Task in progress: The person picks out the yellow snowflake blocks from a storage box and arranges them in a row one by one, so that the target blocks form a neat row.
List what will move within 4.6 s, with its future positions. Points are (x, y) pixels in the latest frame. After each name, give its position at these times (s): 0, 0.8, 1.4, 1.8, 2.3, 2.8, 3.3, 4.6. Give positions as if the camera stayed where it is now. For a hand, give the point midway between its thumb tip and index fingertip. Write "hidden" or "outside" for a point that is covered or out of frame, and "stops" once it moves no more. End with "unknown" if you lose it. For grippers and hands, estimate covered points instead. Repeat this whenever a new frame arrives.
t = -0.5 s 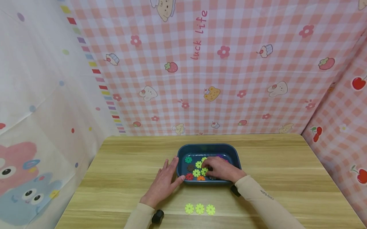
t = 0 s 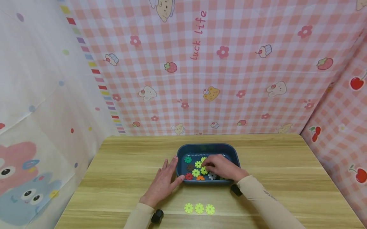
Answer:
yellow snowflake block: (204, 170) (207, 170) (212, 177) (215, 185) (218, 193) (220, 201) (220, 204) (220, 210)
right hand: (202, 165) (205, 164) (210, 172) (214, 180) (217, 187) (217, 194) (218, 196) (217, 200)

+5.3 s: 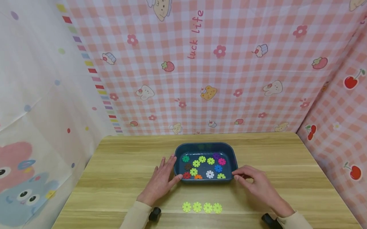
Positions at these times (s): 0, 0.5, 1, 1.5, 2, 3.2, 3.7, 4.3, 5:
yellow snowflake block: (221, 176) (221, 176) (221, 176) (221, 176) (221, 176) (220, 175) (216, 167) (206, 165) (196, 172)
left hand: (179, 164) (184, 162) (207, 166) (216, 168) (221, 173) (218, 170) (216, 161) (205, 160) (195, 166)
right hand: (230, 173) (230, 158) (230, 160) stops

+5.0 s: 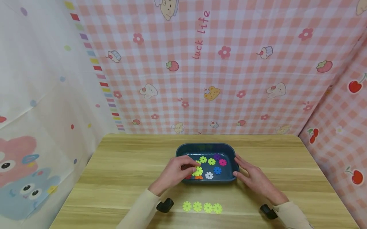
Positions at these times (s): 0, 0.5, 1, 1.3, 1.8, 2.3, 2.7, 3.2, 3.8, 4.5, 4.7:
yellow snowflake block: (198, 171) (190, 178) (184, 186) (181, 189) (177, 195) (176, 200) (177, 203) (175, 204) stops
left hand: (197, 165) (189, 172) (183, 179) (180, 183) (177, 188) (176, 193) (177, 195) (176, 197) (174, 196) (172, 169) (177, 165)

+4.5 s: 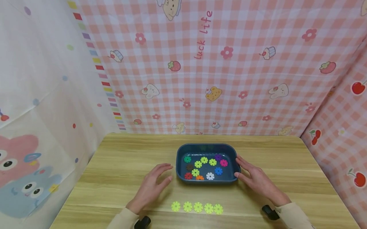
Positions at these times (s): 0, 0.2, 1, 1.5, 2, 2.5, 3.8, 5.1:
yellow snowflake block: (196, 172) (196, 172) (196, 172) (196, 172) (196, 172) (195, 172) (196, 171) (204, 166)
left hand: (173, 170) (178, 165) (182, 162) stops

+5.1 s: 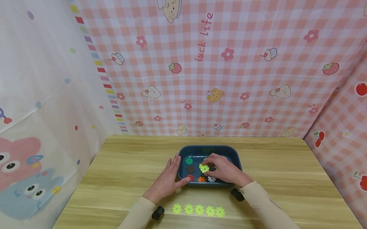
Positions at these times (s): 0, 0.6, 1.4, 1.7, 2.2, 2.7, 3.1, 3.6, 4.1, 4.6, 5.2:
yellow snowflake block: (205, 168) (212, 173) (223, 189) (226, 198) (230, 206) (231, 211) stops
right hand: (201, 167) (209, 171) (219, 187) (222, 195) (224, 202) (225, 207) (225, 208) (225, 208) (225, 185) (212, 157) (200, 159)

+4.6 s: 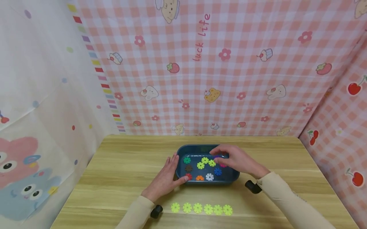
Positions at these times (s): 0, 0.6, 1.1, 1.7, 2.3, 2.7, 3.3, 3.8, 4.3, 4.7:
yellow snowflake block: (201, 165) (201, 165) (201, 165) (201, 165) (200, 165) (200, 163) (204, 155) (212, 156) (221, 165) (231, 174)
right hand: (209, 156) (198, 158) (198, 162) (198, 164) (198, 165) (198, 163) (201, 155) (208, 156) (217, 163) (226, 173)

